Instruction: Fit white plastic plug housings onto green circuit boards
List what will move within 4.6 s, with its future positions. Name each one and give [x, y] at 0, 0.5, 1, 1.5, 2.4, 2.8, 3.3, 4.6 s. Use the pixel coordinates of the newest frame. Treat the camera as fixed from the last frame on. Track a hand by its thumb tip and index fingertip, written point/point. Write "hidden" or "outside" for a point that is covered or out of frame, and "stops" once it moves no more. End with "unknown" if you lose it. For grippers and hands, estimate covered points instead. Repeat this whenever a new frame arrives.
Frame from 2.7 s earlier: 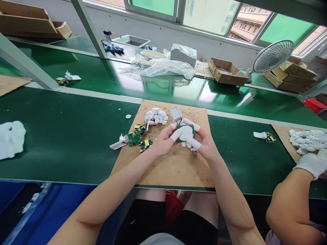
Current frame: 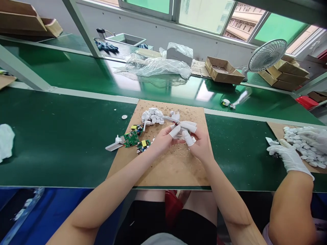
green circuit board with white plug: [180, 128] [177, 124] [173, 120] [175, 124] [180, 133] [179, 132] [180, 135] [182, 138]
small white putty lump: hidden hidden [190, 137] [193, 131] [184, 135] [178, 130] [179, 135] [178, 138]
left hand: [183, 126]/[184, 128] [173, 118]/[176, 119] [168, 115]/[168, 110] [175, 123]/[172, 111] [185, 137]/[180, 125] [177, 124]/[176, 120] [180, 132]/[175, 132] [175, 134]/[175, 135]
right hand: [183, 131]/[176, 126] [192, 125]/[188, 114] [190, 140]/[189, 143] [192, 126]/[189, 125] [182, 132]/[186, 131] [178, 142]/[179, 121] [180, 145]/[177, 131] [179, 146]/[176, 137]

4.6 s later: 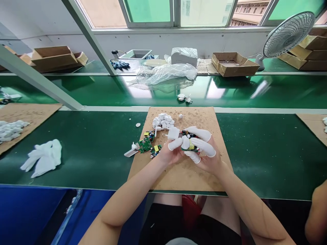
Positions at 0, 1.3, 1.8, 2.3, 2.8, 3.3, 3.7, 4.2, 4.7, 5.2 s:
green circuit board with white plug: [189, 143] [196, 144] [193, 144] [186, 150] [186, 112] [176, 102] stops
green circuit board with white plug: [156, 150] [156, 150] [156, 150] [156, 150] [156, 150] [156, 150] [163, 149] [178, 143] [178, 137] [186, 133]
small white putty lump: [181, 116] [181, 116] [181, 116] [181, 116] [181, 116] [183, 116] [185, 116] [188, 116] [203, 126] [195, 132]
left hand: [182, 139]/[183, 140] [185, 135]/[187, 133] [188, 131]/[188, 129] [188, 133]/[187, 137] [188, 130]/[188, 126] [164, 124]/[165, 114] [168, 154]/[169, 147] [178, 140]/[177, 137] [182, 138]/[180, 142] [183, 128]/[187, 127]
right hand: [187, 151]/[183, 142] [183, 153]/[184, 134] [186, 150]/[180, 143] [189, 146]/[191, 135] [196, 101]/[195, 108] [181, 121]/[176, 117] [184, 124]/[180, 122] [189, 116]/[186, 115] [200, 128]/[201, 124] [197, 135]/[195, 130]

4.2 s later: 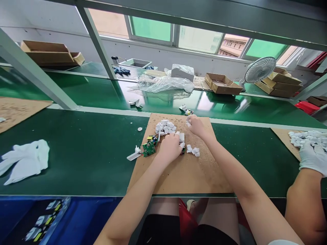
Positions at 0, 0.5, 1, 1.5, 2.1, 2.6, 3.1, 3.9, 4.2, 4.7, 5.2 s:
green circuit board with white plug: [180, 148] [180, 143] [188, 139] [191, 138] [192, 138] [196, 143] [193, 142] [194, 143] [192, 144] [193, 144] [194, 143]
small white putty lump: [189, 124] [204, 133] [200, 137] hidden hidden hidden hidden hidden hidden hidden hidden
left hand: [181, 144]/[180, 142] [184, 143]/[182, 146] [187, 134]/[190, 133] [191, 134]/[191, 131] [194, 139]/[194, 134] [203, 144]/[199, 139] [198, 141]/[195, 138] [201, 141]/[195, 141] [197, 139]/[193, 141] [196, 137]/[193, 141] [197, 138]/[196, 143]
right hand: [189, 124]/[186, 123] [201, 134]/[201, 131] [201, 140]/[199, 135] [195, 139]/[197, 131] [194, 141]/[192, 135] [195, 142]/[197, 139] [193, 144]/[194, 137] [200, 137]/[194, 138] [197, 139]/[191, 138] stops

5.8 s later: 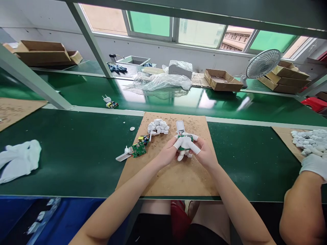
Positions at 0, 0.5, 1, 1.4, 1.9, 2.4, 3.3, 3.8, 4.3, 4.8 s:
right hand: [186, 142]/[183, 137] [187, 144]/[183, 139] [184, 149]/[182, 139] [186, 143]/[184, 140] [189, 139]/[186, 141] [188, 141]/[188, 143] [187, 147]/[184, 137] [185, 145]/[186, 140] [188, 141]/[183, 140] [187, 148]/[183, 139]

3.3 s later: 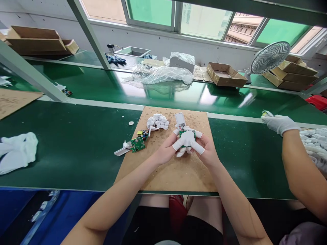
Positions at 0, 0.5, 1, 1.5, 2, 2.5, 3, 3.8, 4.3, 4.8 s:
green circuit board with white plug: [188, 137] [189, 141] [188, 141] [187, 140] [188, 142] [188, 140] [195, 124] [168, 122] [170, 125] [172, 128]
left hand: [186, 137]/[190, 134] [186, 138]/[192, 138] [187, 136]/[192, 134] [190, 138]/[190, 135] [194, 147]/[193, 138] [186, 138]/[191, 136] [178, 131]/[180, 134] [164, 117]/[168, 115] [173, 125]/[168, 115] [176, 120]/[175, 119]
right hand: [187, 143]/[184, 133] [184, 141]/[186, 136] [188, 137]/[183, 136] [187, 144]/[182, 135] [192, 136]/[186, 137] [190, 142]/[184, 134] [191, 121]/[190, 123] [184, 142]/[182, 142] [190, 139]/[189, 137] [188, 136]/[186, 137]

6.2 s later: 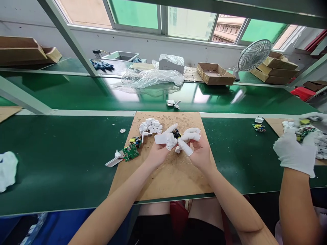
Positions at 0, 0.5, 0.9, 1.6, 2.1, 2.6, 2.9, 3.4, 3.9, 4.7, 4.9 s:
green circuit board with white plug: [176, 137] [180, 140] [181, 140] [175, 146] [185, 146] [184, 148] [184, 148] [175, 149] [184, 106] [172, 108] [172, 108]
green circuit board with white plug: [135, 142] [135, 142] [135, 142] [135, 142] [135, 142] [135, 142] [135, 142] [135, 142] [135, 142] [140, 144] [142, 143]
small white putty lump: [180, 140] [182, 142] [176, 141] [172, 147] [173, 148] [174, 149] [177, 146] hidden hidden hidden hidden
left hand: [179, 141]/[175, 129] [181, 147]/[179, 133] [174, 138]/[174, 136] [175, 137]/[175, 135] [178, 144]/[179, 139] [177, 141]/[178, 137] [175, 141]/[182, 135] [170, 137]/[184, 135] [159, 138]/[160, 134] [155, 142]/[151, 139] [149, 143]/[152, 143]
right hand: [180, 141]/[182, 142] [180, 142]/[184, 135] [177, 150]/[176, 134] [174, 153]/[173, 146] [179, 150]/[179, 142] [173, 155]/[175, 141] [177, 155]/[175, 144] [179, 153]/[173, 147] [182, 105]/[185, 103] [181, 142]/[181, 142] [186, 137]/[183, 139]

